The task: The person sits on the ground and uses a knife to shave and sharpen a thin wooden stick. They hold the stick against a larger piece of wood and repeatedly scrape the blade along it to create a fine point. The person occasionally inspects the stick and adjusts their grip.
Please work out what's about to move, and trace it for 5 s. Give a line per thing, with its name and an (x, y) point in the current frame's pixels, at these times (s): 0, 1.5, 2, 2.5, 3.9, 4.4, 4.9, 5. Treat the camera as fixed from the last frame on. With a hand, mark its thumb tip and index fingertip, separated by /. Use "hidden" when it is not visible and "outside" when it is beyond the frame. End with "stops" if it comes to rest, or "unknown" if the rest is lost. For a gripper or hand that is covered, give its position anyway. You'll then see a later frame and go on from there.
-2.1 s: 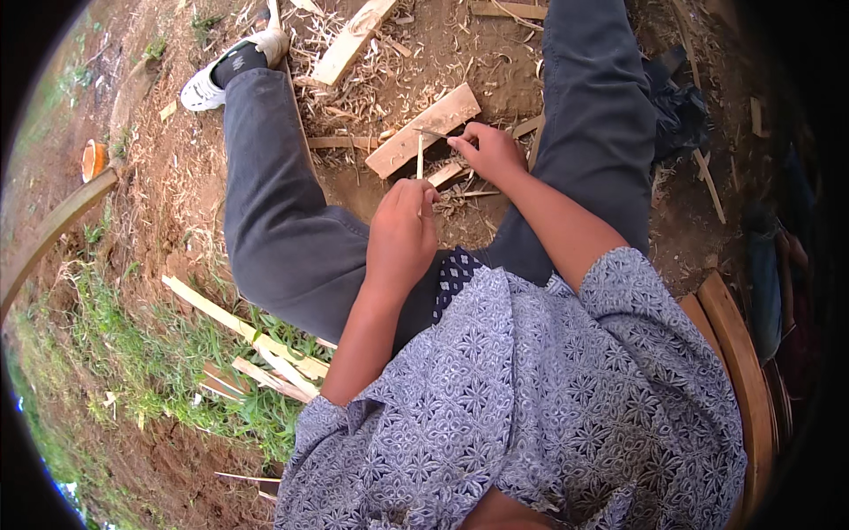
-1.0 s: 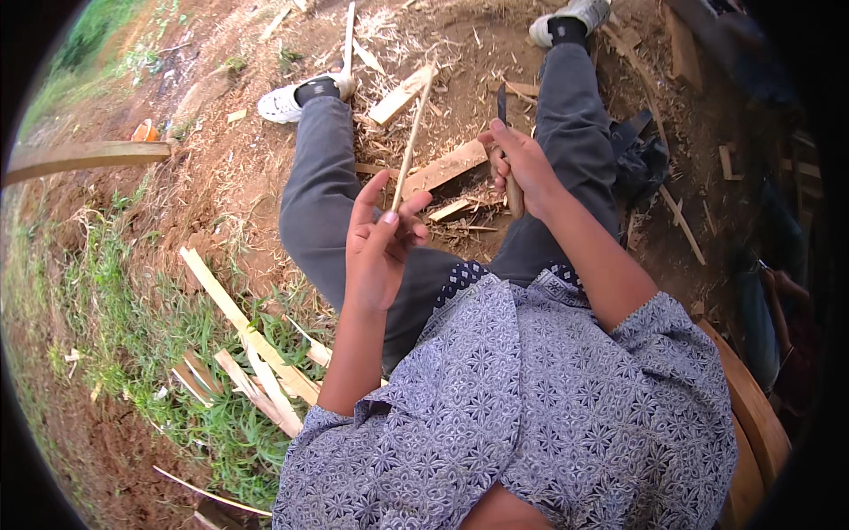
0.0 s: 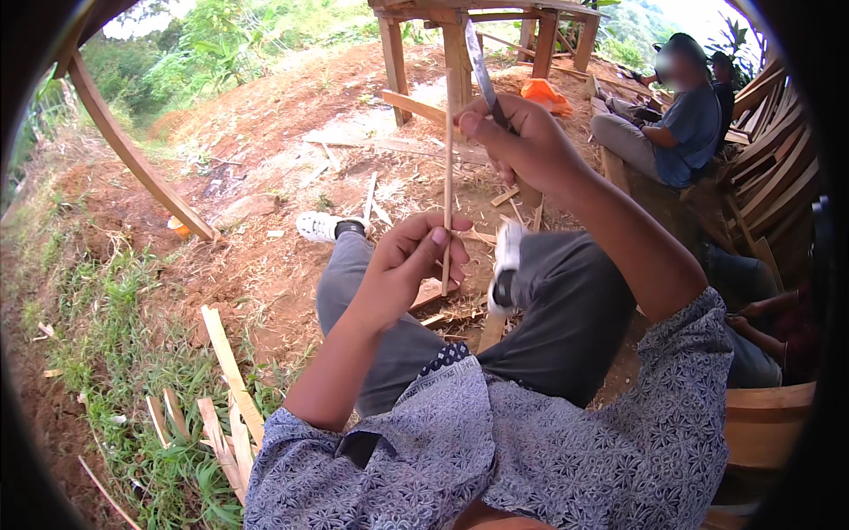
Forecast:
thin wooden stick: (448, 192) (359, 106) (374, 118) (361, 122) (367, 133) (368, 126) (376, 128) (367, 125)
curved-blade knife: (496, 109) (470, 114) (372, 157) (409, 90) (370, 163) (380, 144) (443, 85) (432, 94)
left hand: (442, 231)/(466, 225) (356, 163)/(375, 164) (366, 163)/(378, 176) (351, 169)/(359, 180) (356, 167)/(367, 177) stops
right hand: (461, 121)/(460, 126) (478, 134)/(461, 103) (388, 162)/(378, 154) (414, 109)/(409, 102) (383, 169)/(377, 163) (392, 150)/(389, 144) (440, 100)/(439, 95) (429, 108)/(426, 102)

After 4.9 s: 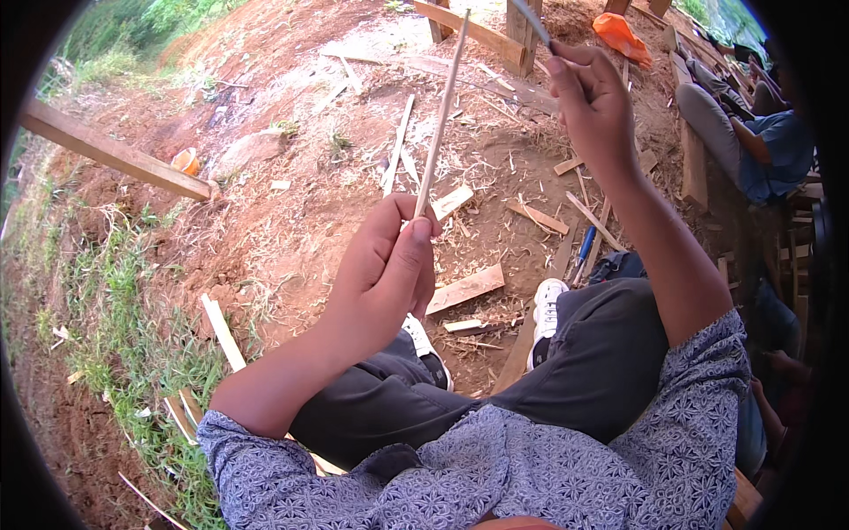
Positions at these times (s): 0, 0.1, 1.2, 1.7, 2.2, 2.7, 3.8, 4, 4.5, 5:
thin wooden stick: (440, 126) (423, 115) (410, 115) (459, 137) (460, 131) (441, 119) (441, 109) (435, 109) (424, 105) (381, 104)
curved-blade knife: (548, 42) (537, 60) (438, 153) (601, 49) (515, 74) (587, 68) (467, 138) (455, 149) (476, 110) (517, 83)
left hand: (418, 214)/(434, 228) (413, 201)/(433, 217) (405, 194)/(423, 207) (442, 224)/(448, 232) (438, 218)/(443, 218) (423, 203)/(441, 217) (430, 199)/(441, 204) (423, 198)/(436, 204) (415, 184)/(430, 196) (385, 179)/(413, 194)
right hand: (541, 68)/(537, 56) (530, 86)/(522, 71) (460, 171)/(450, 155) (591, 61)/(589, 51) (518, 93)/(514, 81) (580, 67)/(576, 56) (489, 157)/(479, 140) (477, 171)/(470, 151) (494, 127)/(490, 110) (529, 103)/(522, 89)

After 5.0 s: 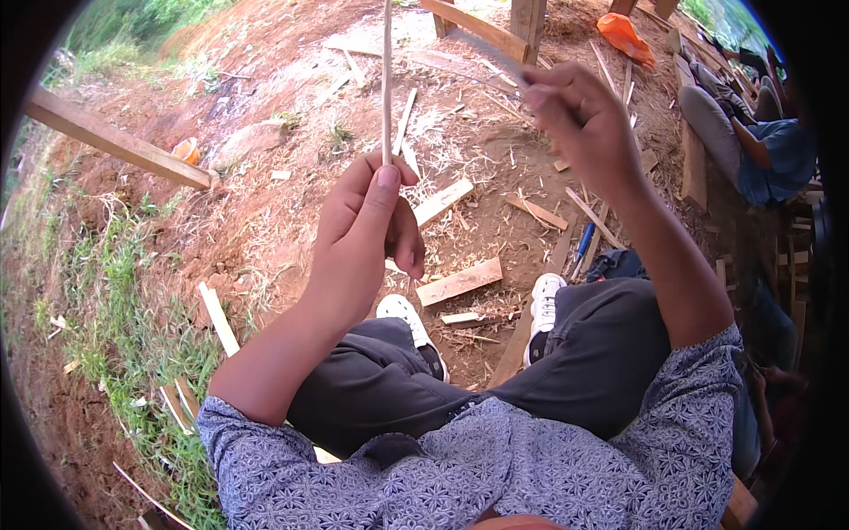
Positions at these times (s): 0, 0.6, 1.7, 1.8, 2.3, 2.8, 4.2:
thin wooden stick: (386, 90) (422, 85) (462, 129) (411, 102) (388, 83) (416, 77) (464, 63)
curved-blade knife: (520, 74) (462, 120) (617, 35) (626, 36) (478, 99) (463, 96) hidden
left hand: (388, 163)/(416, 178) (416, 167)/(434, 184) (437, 209)/(450, 226) (408, 196)/(430, 213) (394, 170)/(411, 176) (408, 150)/(432, 157) (461, 117)/(473, 137)
right hand: (532, 94)/(525, 80) (483, 132)/(475, 114) (591, 45)/(593, 39) (594, 46)/(593, 40) (495, 124)/(490, 107) (485, 125)/(474, 104) (578, 55)/(577, 54)

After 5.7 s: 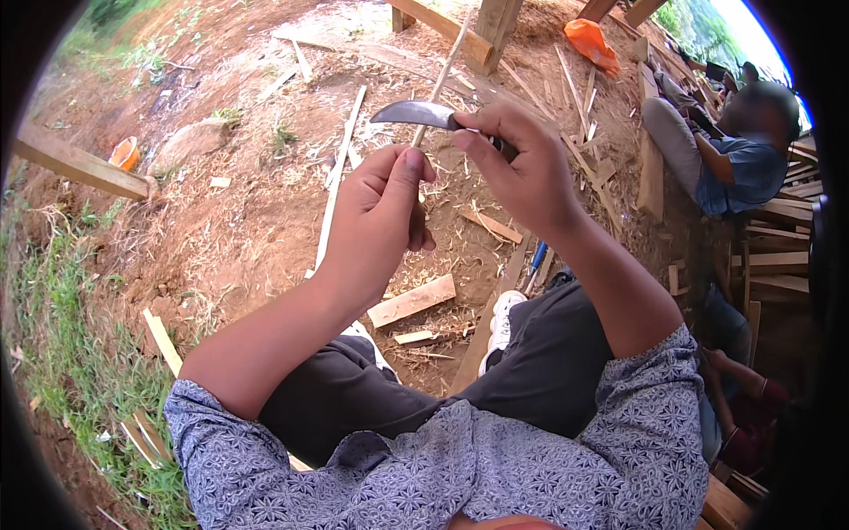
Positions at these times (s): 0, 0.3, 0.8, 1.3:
thin wooden stick: (436, 90) (437, 85) (421, 84) (473, 98)
curved-blade knife: (451, 119) (465, 92) (478, 98) (556, 43)
left hand: (413, 147)/(432, 179) (410, 143)/(432, 175) (403, 153)/(426, 181) (431, 170)/(444, 203)
right hand: (458, 138)/(458, 123) (469, 112)/(473, 101) (483, 124)/(479, 115) (553, 64)/(549, 68)

